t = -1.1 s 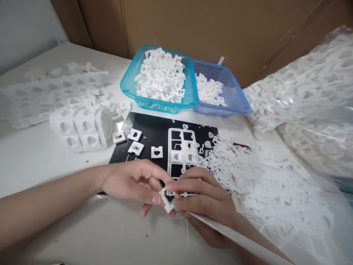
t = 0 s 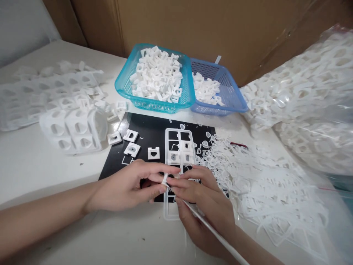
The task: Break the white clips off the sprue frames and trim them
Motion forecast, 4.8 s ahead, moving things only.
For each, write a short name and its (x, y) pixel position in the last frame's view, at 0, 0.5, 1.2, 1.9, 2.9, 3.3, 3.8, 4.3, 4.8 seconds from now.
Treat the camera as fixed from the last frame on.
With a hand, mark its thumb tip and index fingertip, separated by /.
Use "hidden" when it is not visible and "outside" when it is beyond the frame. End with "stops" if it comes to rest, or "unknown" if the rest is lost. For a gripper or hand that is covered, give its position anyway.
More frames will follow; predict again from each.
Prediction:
white square plastic clip: (165, 181) (166, 176) stops
long white-handled craft knife: (212, 230) (195, 230) (225, 225) (208, 230) (227, 217) (214, 228) (229, 225) (213, 228) (230, 224)
left hand: (165, 187)/(179, 170) (167, 181)/(179, 166) (167, 180)/(179, 164) stops
right hand: (183, 191)/(172, 197) (177, 185)/(166, 188) (181, 188)/(173, 190) (173, 185)/(164, 183) (181, 185)/(174, 188) (181, 183)/(171, 185) (182, 187)/(174, 188) (178, 180)/(168, 184) (181, 186)/(174, 190)

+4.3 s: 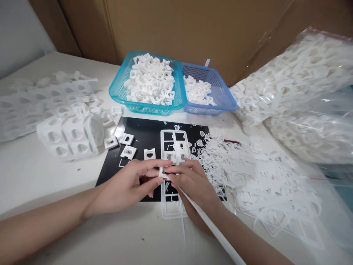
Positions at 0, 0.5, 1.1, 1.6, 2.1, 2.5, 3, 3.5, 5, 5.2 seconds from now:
long white-handled craft knife: (208, 222) (222, 215) (223, 211) (208, 221) (219, 216) (217, 215) (190, 222) (176, 228) (207, 215) (218, 208)

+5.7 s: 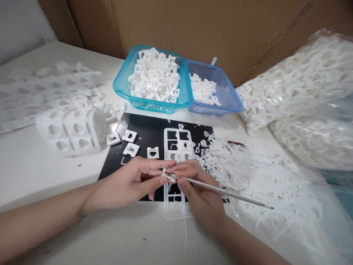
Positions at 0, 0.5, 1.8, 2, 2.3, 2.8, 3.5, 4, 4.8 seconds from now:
long white-handled craft knife: (220, 190) (217, 182) (211, 177) (215, 173) (247, 184) (244, 185) (211, 194) (181, 194) (181, 194)
left hand: (169, 177)/(181, 164) (168, 179)/(182, 169) (169, 180)/(182, 166) (167, 177)/(179, 163) (164, 175)/(174, 159) (166, 176)/(173, 162) (164, 179)/(177, 165) (163, 177)/(177, 162) (161, 180)/(176, 178)
right hand: (177, 177)/(173, 178) (179, 172)/(175, 175) (178, 173)/(174, 176) (188, 169)/(185, 173) (201, 161)/(197, 161) (196, 163)/(193, 164) (193, 163)/(187, 159) (225, 146)/(224, 144) (251, 156)/(252, 152)

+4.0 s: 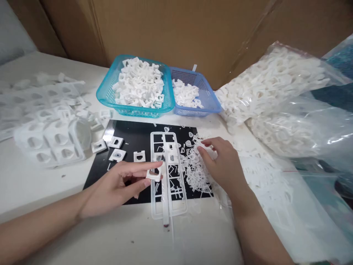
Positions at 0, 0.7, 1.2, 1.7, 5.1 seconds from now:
red-handled thread snips: (217, 143) (220, 145) (217, 147) (235, 146) (187, 173)
left hand: (148, 179)/(161, 163) (146, 182)/(161, 179) (148, 182)/(160, 175) unknown
right hand: (205, 145)/(205, 143) (228, 151)/(229, 148) (217, 150)/(218, 148) (231, 145)/(236, 149) (184, 171)/(178, 160)

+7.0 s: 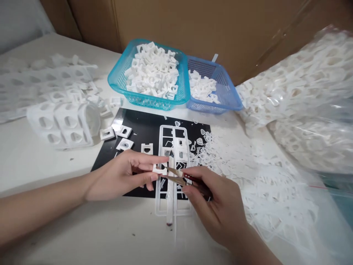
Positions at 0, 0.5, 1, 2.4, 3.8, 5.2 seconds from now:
red-handled thread snips: (189, 181) (180, 181) stops
right hand: (185, 181)/(182, 177) (174, 180)/(178, 180) (173, 180)/(177, 178) (174, 179)/(177, 176) (173, 178)/(175, 176) (171, 178)/(174, 177)

